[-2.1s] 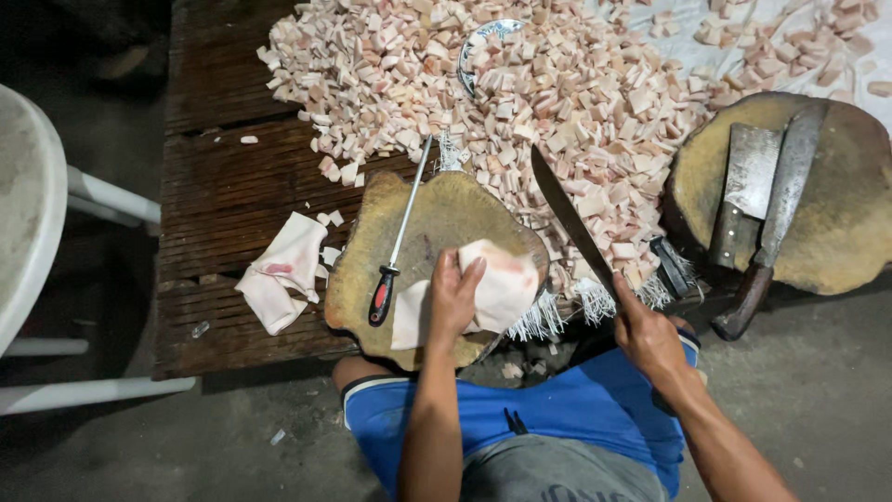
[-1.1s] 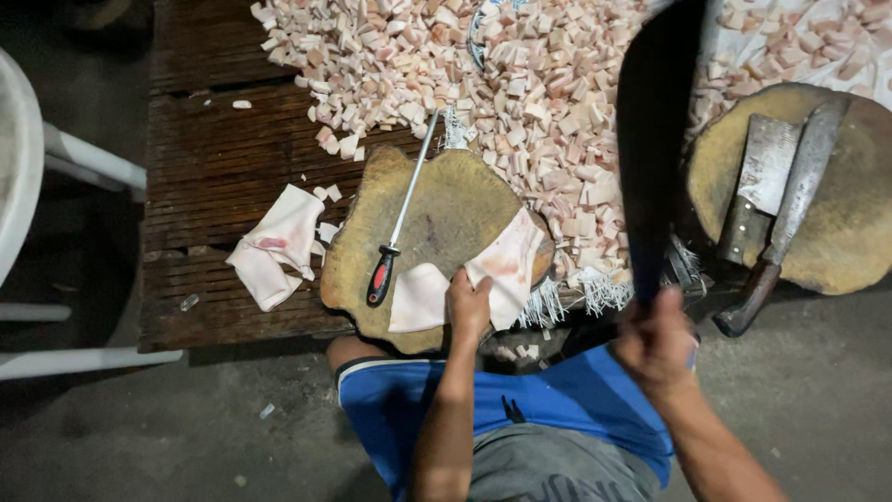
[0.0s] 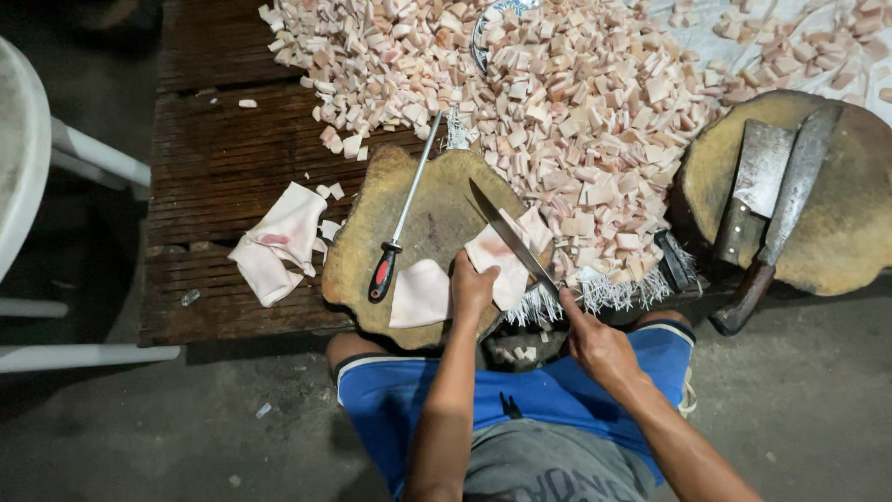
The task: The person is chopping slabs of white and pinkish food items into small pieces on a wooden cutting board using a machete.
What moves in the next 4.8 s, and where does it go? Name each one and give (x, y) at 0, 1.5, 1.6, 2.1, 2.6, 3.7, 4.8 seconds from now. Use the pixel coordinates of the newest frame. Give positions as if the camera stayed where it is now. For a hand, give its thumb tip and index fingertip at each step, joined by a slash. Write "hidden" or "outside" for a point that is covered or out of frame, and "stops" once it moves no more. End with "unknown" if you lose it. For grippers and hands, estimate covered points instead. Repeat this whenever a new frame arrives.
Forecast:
long dark machete: (532, 261) (526, 260) (522, 265) (560, 267) (509, 218) (540, 285) (612, 294)
pale slab with a pink streak: (505, 257) (505, 258) (503, 256) (506, 246) (527, 224) hidden hidden
left hand: (498, 266)/(478, 248) (494, 269)/(471, 260) (492, 270)/(471, 260) (470, 250)/(449, 234) (508, 232)/(498, 223) (397, 256)/(382, 248) (537, 224)/(532, 205)
right hand: (574, 335)/(569, 288) (572, 339)/(565, 290) (567, 342)/(557, 292) (581, 337)/(580, 295) (537, 288)/(535, 246) (588, 359)/(584, 314) (616, 349)/(631, 316)

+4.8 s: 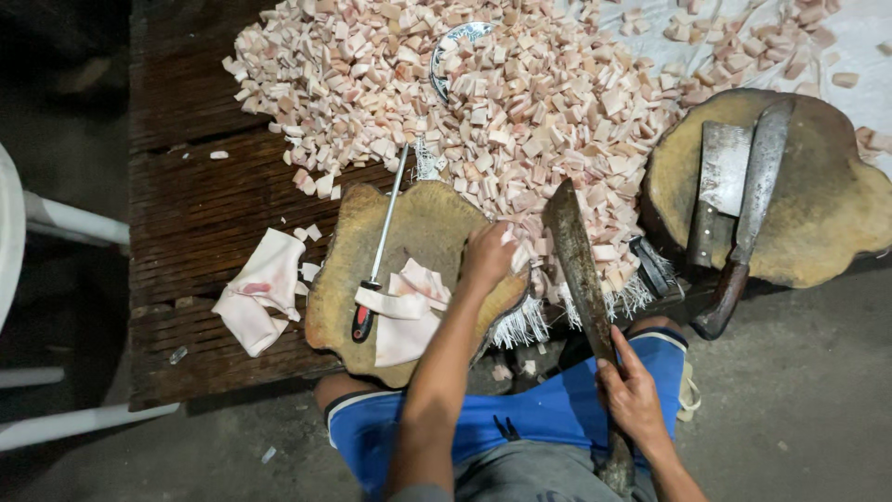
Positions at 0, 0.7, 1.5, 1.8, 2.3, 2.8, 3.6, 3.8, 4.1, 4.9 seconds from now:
long dark machete: (591, 307) (529, 283) (555, 272) (540, 286) (571, 250) (530, 284) (550, 271) (547, 291) (562, 290) (528, 277)
short pale pink strip: (514, 251) (495, 278) (491, 281) (493, 277) (488, 282) (494, 275) hidden hidden hidden hidden
pale pink strip: (422, 279) (422, 279) (422, 279) (422, 279) (422, 279) (422, 279) (417, 274) (412, 265) (474, 250) (497, 282)
left hand: (510, 244)/(504, 226) (487, 280)/(478, 271) (482, 280)/(476, 273) (483, 280)/(478, 273) (478, 284)/(468, 276) (453, 291)/(437, 270) (431, 290)/(416, 284) (416, 272)/(410, 263) (456, 278)/(460, 261) (463, 302)/(476, 291)
right hand: (601, 363)/(613, 328) (575, 358)/(568, 314) (587, 338)/(587, 295) (581, 352)/(568, 309) (586, 349)/(592, 310) (567, 351)/(565, 308) (586, 329)/(581, 292) (574, 340)/(573, 306) (585, 348)/(589, 311) (586, 354)/(574, 310)

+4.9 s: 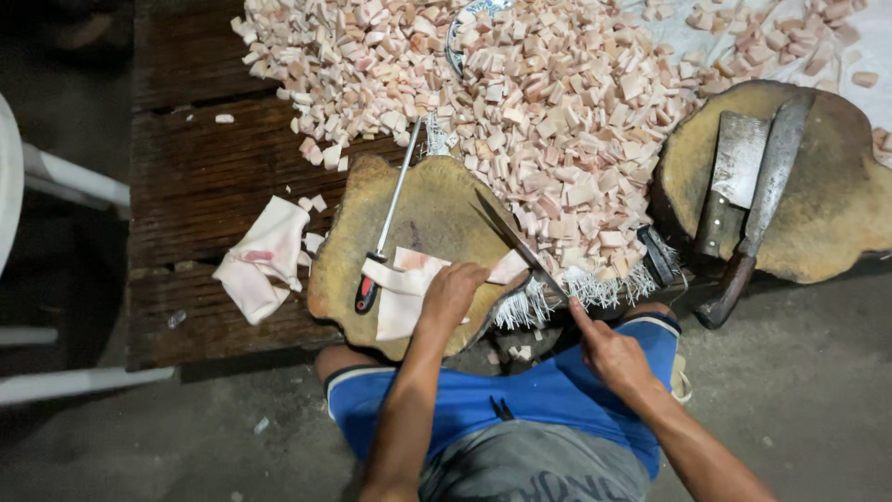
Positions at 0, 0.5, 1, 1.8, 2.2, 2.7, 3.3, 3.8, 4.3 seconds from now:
long dark machete: (538, 265) (573, 255) (614, 219) (523, 285) (533, 306) (559, 252) (558, 274) (538, 284) (565, 274)
long whitish strip: (394, 278) (394, 278) (394, 278) (394, 278) (394, 278) (409, 289) (509, 276) stops
left hand: (472, 287)/(485, 276) (480, 283)/(488, 277) (477, 282)/(485, 277) (480, 282)/(481, 280) (433, 293)/(437, 267) (411, 300)/(405, 286) (496, 305)/(482, 273) (485, 309)/(476, 294) (496, 294)/(481, 283)
right hand: (591, 343)/(582, 298) (600, 332)/(595, 303) (614, 330)/(628, 295) (576, 353)/(561, 309) (593, 372)/(579, 328) (595, 309)/(589, 268) (590, 335)/(591, 294) (593, 351)/(580, 311) (596, 346)/(595, 306)

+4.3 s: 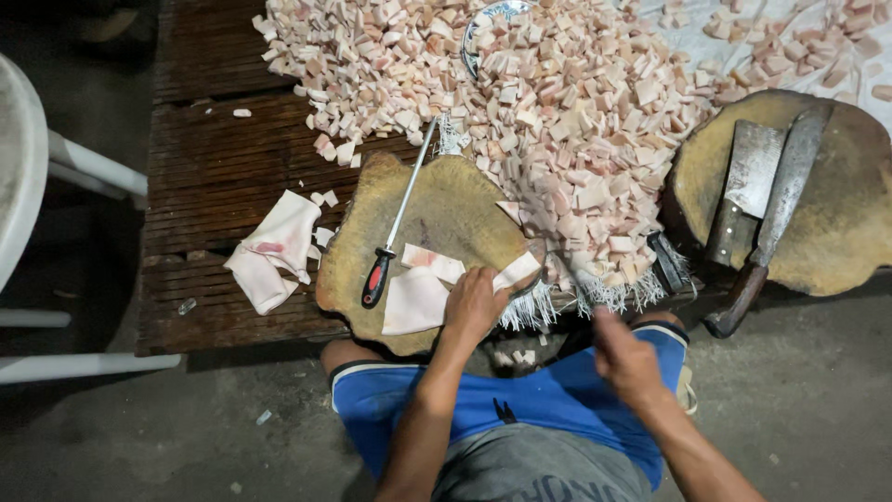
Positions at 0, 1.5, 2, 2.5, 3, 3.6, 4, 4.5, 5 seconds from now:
long dark machete: (574, 272) (562, 277) (584, 240) (566, 265) (573, 272) (537, 266) (604, 220) (606, 221) (584, 240)
pale strip with a pink spot: (432, 262) (432, 262) (467, 255) (528, 259) (528, 256) (512, 259) (507, 255) (505, 262) (493, 271)
left hand: (505, 289)/(490, 278) (445, 264)/(450, 243) (466, 267)/(461, 254) (511, 296)/(500, 261) (495, 292)/(486, 264) (497, 287)/(490, 269) (504, 286)/(497, 268) (504, 287)/(494, 274) (501, 290)/(485, 276)
right hand: (604, 345)/(604, 305) (601, 358)/(599, 314) (626, 303)/(615, 258) (596, 322)/(598, 284) (602, 335)/(597, 293) (587, 341)/(574, 292) (611, 322)/(622, 289) (622, 331)/(633, 298) (613, 337)/(623, 296)

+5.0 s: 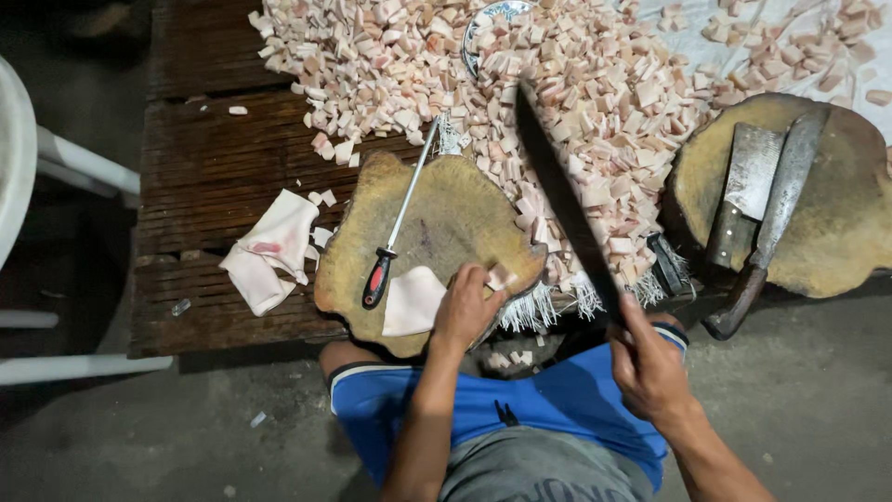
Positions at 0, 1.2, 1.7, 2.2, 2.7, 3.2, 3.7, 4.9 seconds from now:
long dark machete: (585, 244) (598, 228) (585, 275) (588, 273) (542, 284) (525, 287) (557, 215) (548, 278)
plain whitish slab: (413, 301) (437, 287) (502, 280) (507, 247) (477, 275) (465, 293) (461, 292) (430, 306)
left hand: (502, 293)/(485, 279) (434, 302)/(427, 283) (481, 267)/(473, 267) (478, 270)/(480, 254) (469, 312)/(475, 291) (460, 308)/(419, 286) (449, 300)/(434, 293) (468, 268)/(465, 231)
right hand: (615, 342)/(625, 301) (623, 286)/(628, 250) (603, 327)/(608, 296) (606, 326)/(612, 293) (580, 351)/(580, 310) (569, 352)/(563, 309) (598, 328)/(611, 292) (587, 348)/(588, 307)

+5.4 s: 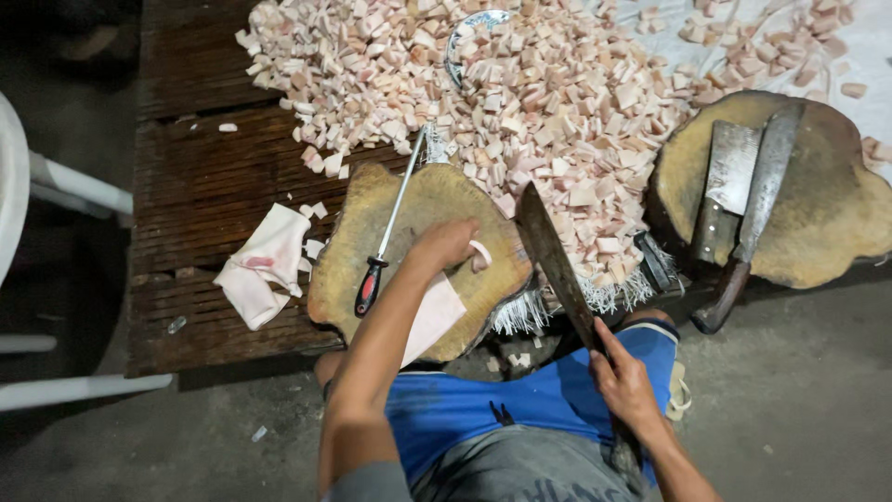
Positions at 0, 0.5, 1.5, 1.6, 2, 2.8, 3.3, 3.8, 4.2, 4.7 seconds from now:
long dark machete: (570, 296) (558, 276) (576, 239) (566, 261) (559, 265) (587, 278) (589, 266) (533, 295) (558, 291) (530, 281)
plain whitish slab: (432, 315) (432, 315) (432, 315) (432, 315) (432, 315) (432, 315) (432, 315) (433, 311) (450, 313) (472, 278)
thin pale pink strip: (479, 254) (515, 272) (502, 271) (505, 272) (499, 279) hidden hidden hidden hidden hidden
left hand: (478, 250)/(478, 233) (500, 279)/(493, 275) (483, 284)/(483, 286) (484, 285)/(483, 286) (485, 284)/(483, 287) (548, 252)/(521, 216) (495, 218)/(487, 199) (425, 312)/(401, 308) (461, 293)/(452, 262) (467, 275)/(428, 264)
right hand: (596, 354)/(599, 319) (588, 339)/(592, 298) (607, 341)/(619, 308) (598, 349)/(597, 313) (596, 349)/(598, 310) (599, 330)/(607, 299) (600, 321)/(607, 290) (549, 337)/(550, 302) (575, 339)/(580, 304) (569, 347)/(566, 306)

